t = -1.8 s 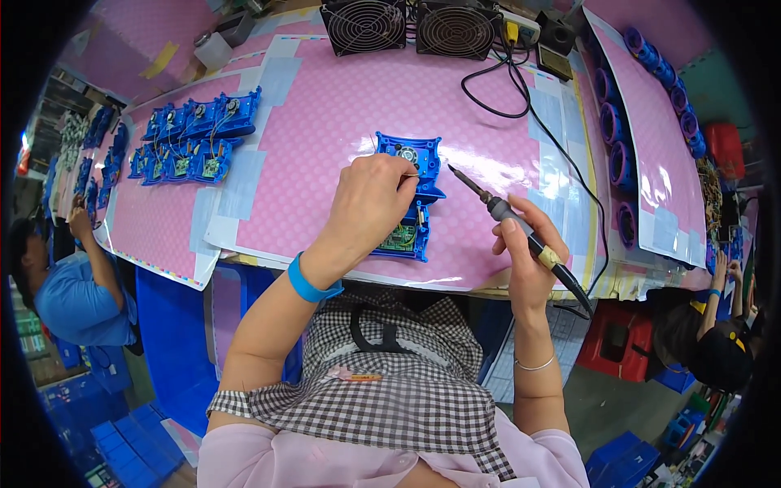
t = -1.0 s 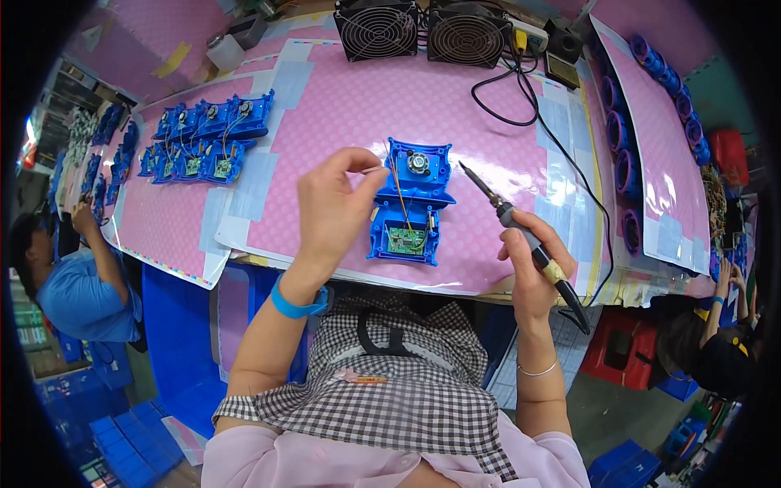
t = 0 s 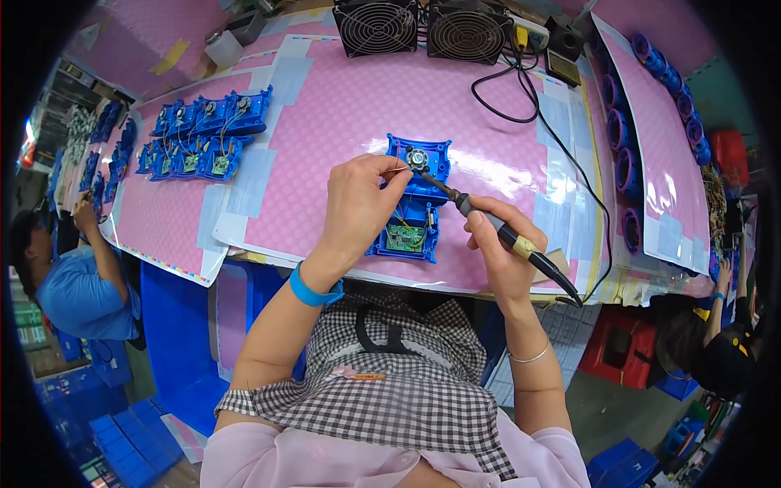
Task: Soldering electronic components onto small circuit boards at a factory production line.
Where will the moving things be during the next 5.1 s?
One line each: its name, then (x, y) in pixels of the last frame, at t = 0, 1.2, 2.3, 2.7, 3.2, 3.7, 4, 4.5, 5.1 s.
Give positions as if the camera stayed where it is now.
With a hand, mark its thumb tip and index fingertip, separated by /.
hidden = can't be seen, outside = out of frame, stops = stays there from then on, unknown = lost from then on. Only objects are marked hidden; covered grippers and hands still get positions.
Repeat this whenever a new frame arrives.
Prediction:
soldering iron: (491, 221) (501, 214) (704, 114) (697, 154) (587, 178) (546, 171) (493, 167) (542, 235) (500, 236)
blue housing half with speaker: (419, 165) (422, 166) (249, 97) stops
blue housing half with speaker: hidden hidden hidden (697, 138) (545, 117) (447, 130) (450, 130) (431, 174) (431, 174)
blue housing half with circuit board: hidden hidden hidden (690, 141) (533, 138) (427, 225) (415, 231) (408, 243) (408, 243)
thin solder wire: (400, 170) (392, 164) hidden hidden hidden hidden hidden hidden (379, 166)
left hand: (405, 174)/(400, 168) (400, 170)/(393, 153) (309, 192)/(329, 191) (327, 225)/(344, 227) (409, 205)/(401, 194) (382, 221)/(365, 224) (400, 230)/(373, 235) (351, 165)/(367, 169) (391, 186)/(396, 178)
right hand: (473, 214)/(473, 196) (446, 263)/(477, 233) (692, 90)/(709, 107) (689, 140)/(704, 150) (544, 163)/(577, 152) (500, 147)/(526, 160) (472, 170)/(484, 174) (546, 238)/(526, 205) (484, 228)/(480, 211)

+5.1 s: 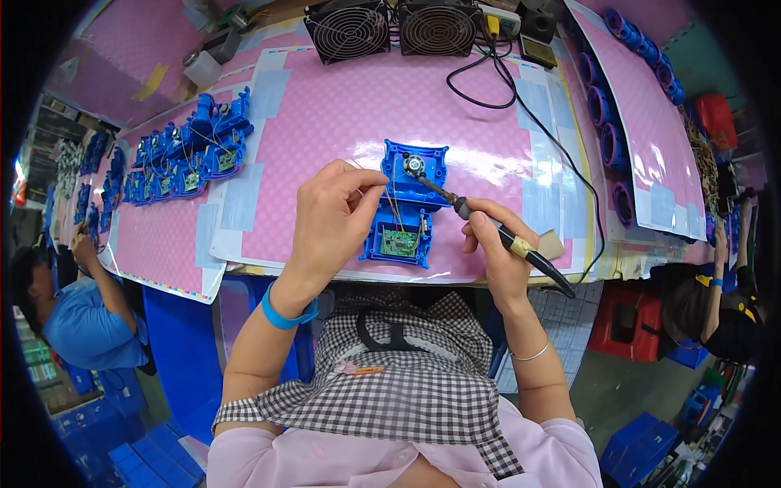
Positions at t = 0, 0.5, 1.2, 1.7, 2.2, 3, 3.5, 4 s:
soldering iron: (491, 223) (489, 224) (505, 226) stops
thin solder wire: (364, 168) (386, 175) (416, 185) (407, 179) (399, 172) (420, 187) stops
left hand: (378, 187)/(382, 178) (380, 188)/(386, 178) (407, 189)/(408, 181) (385, 174)/(373, 160) (408, 182)/(405, 177) (410, 192)/(413, 183) stops
right hand: (474, 217)/(468, 201) (473, 216)/(467, 202) (488, 214)/(483, 202) (495, 213)/(490, 201) (490, 218)/(486, 204) (487, 218)/(483, 204) (495, 218)/(491, 204) (494, 220)/(490, 206)

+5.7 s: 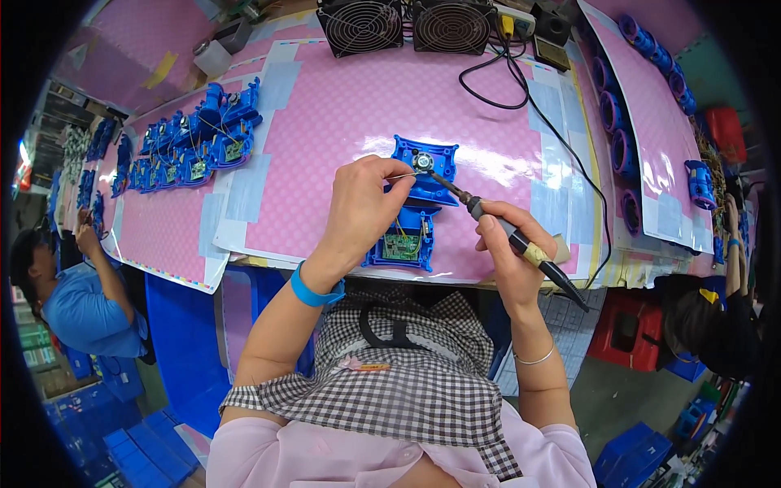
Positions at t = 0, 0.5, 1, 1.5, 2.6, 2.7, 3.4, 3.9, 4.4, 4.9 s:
soldering iron: (503, 227) (516, 231) (509, 231) (532, 227) hidden hidden (484, 233) (538, 159) (512, 120) (477, 170)
blue housing half with speaker: (703, 183) (703, 183) (703, 183) (703, 183) (701, 183) (700, 182) (430, 209) (458, 179) (459, 145) (449, 141)
blue housing half with circuit board: (694, 187) (694, 187) (694, 187) (694, 187) (693, 183) (692, 183) (441, 235) (454, 219) (426, 235) (407, 234)
thin solder wire: (405, 174) (402, 175) (408, 176) hidden hidden hidden hidden (412, 218) (386, 225) (356, 234)
left hand: (409, 180)/(406, 169) (409, 178)/(405, 169) (417, 179)/(406, 172) (366, 182)/(360, 192) (281, 206)/(291, 206) (284, 209)/(292, 209) (409, 225)/(409, 214) (435, 224)/(400, 225) (382, 223)/(370, 230) (345, 241)/(326, 235)
right hand: (481, 218)/(482, 202) (502, 223)/(502, 207) (491, 218)/(492, 205) (497, 223)/(503, 217) (698, 188)/(714, 195) (693, 189)/(709, 191) (466, 249)/(473, 232) (493, 152)/(520, 154) (475, 119)/(501, 123) (464, 178)/(467, 176)

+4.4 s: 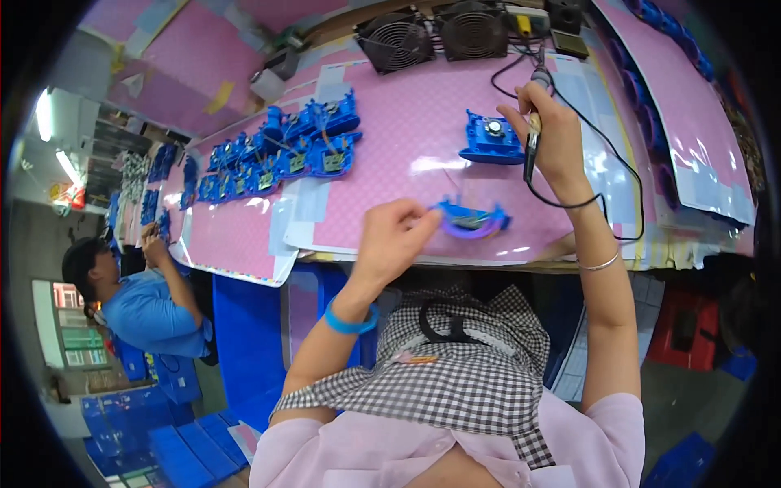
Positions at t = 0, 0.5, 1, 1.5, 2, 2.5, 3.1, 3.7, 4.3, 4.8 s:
soldering iron: (536, 110) (515, 160) (578, 201) (538, 211) (538, 211) (559, 206) stops
blue housing half with speaker: (493, 138) (485, 137) (470, 160) stops
thin solder wire: (437, 216) (410, 224) (382, 232) (410, 209) (439, 186) (465, 165) (480, 171) (439, 159) (474, 174) (475, 173)
left hand: (434, 215)/(425, 223) (403, 235)/(385, 231) (377, 176)/(389, 189) (444, 164)/(442, 154) (446, 165)/(442, 156) (458, 170)/(454, 162) (475, 167)/(473, 162) (447, 160)/(443, 153) (471, 176)/(469, 170) (471, 175)/(470, 169)
right hand: (504, 113)/(527, 114) (504, 169)/(507, 166) (575, 197)/(561, 196) (524, 204)/(520, 189) (523, 202)/(518, 188) (544, 196)/(540, 185) (541, 195)/(535, 183) (543, 196)/(537, 183) stops

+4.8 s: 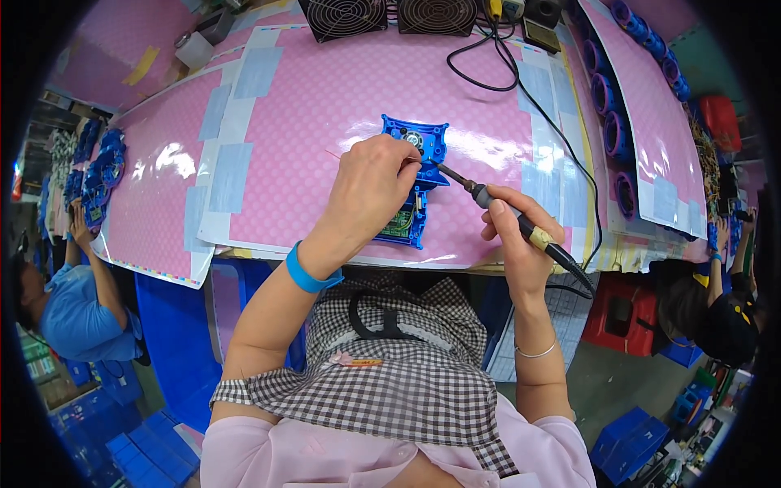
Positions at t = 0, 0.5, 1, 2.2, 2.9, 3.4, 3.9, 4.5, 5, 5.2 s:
soldering iron: (508, 213) (518, 210) (516, 212) (527, 201) (668, 112) hidden hidden (484, 183) (501, 122) (514, 126)
blue housing half with speaker: (415, 148) (415, 148) (415, 148) (415, 148) (415, 148) (246, 116) (170, 114) (155, 125) stops
blue housing half with circuit board: (395, 220) (395, 220) (395, 220) (395, 220) (395, 220) (222, 172) (148, 156) (141, 165) stops
blue housing half with speaker: hidden hidden hidden hidden hidden hidden hidden (420, 156) (434, 127) (450, 106)
blue housing half with circuit board: hidden hidden hidden hidden hidden hidden hidden (415, 184) (396, 218) (358, 228)
thin solder wire: (417, 161) (398, 152) (378, 143) (394, 153) hidden hidden hidden hidden hidden hidden
left hand: (413, 164)/(411, 156) (411, 164)/(410, 161) (395, 148)/(389, 141) (396, 158)/(395, 148) (403, 172)/(386, 158) (296, 149)/(293, 137) (167, 138)/(165, 134) (268, 174)/(292, 186) (374, 227)/(352, 229) (344, 244)/(325, 250)
right hand: (496, 202)/(490, 186) (508, 202)/(505, 185) (500, 207)/(503, 187) (517, 198)/(518, 175) (661, 66)/(646, 58) (626, 24)/(633, 22) unknown

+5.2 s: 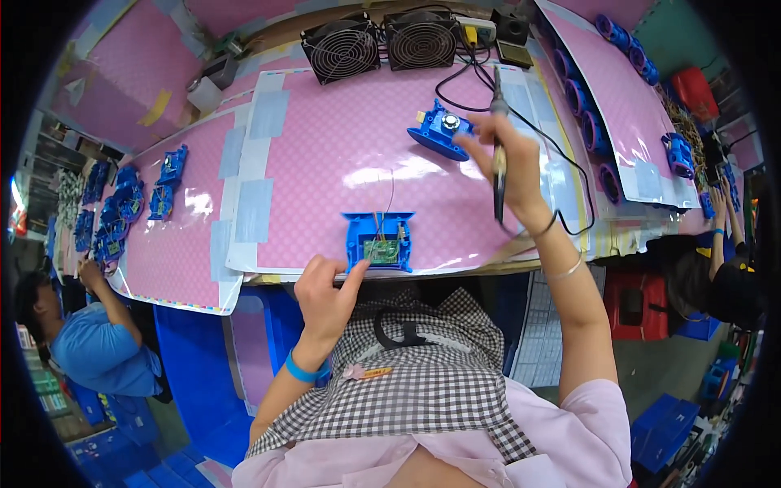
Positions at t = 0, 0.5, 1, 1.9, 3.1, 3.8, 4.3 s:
soldering iron: (499, 140) (490, 201) (498, 226) (483, 220) (501, 215) stops
blue housing half with speaker: (443, 131) (414, 175) stops
blue housing half with circuit board: (378, 243) (405, 234) stops
left hand: (365, 262)/(348, 269) (359, 245)/(344, 247) (372, 178)/(380, 166) (388, 179)/(391, 174) (409, 185)/(413, 177) (407, 181)/(396, 174) (406, 188)/(406, 181)
right hand: (460, 140)/(482, 136) (460, 214)/(467, 211) (485, 221)/(482, 205) (468, 212)/(464, 197) (485, 207)/(481, 193) stops

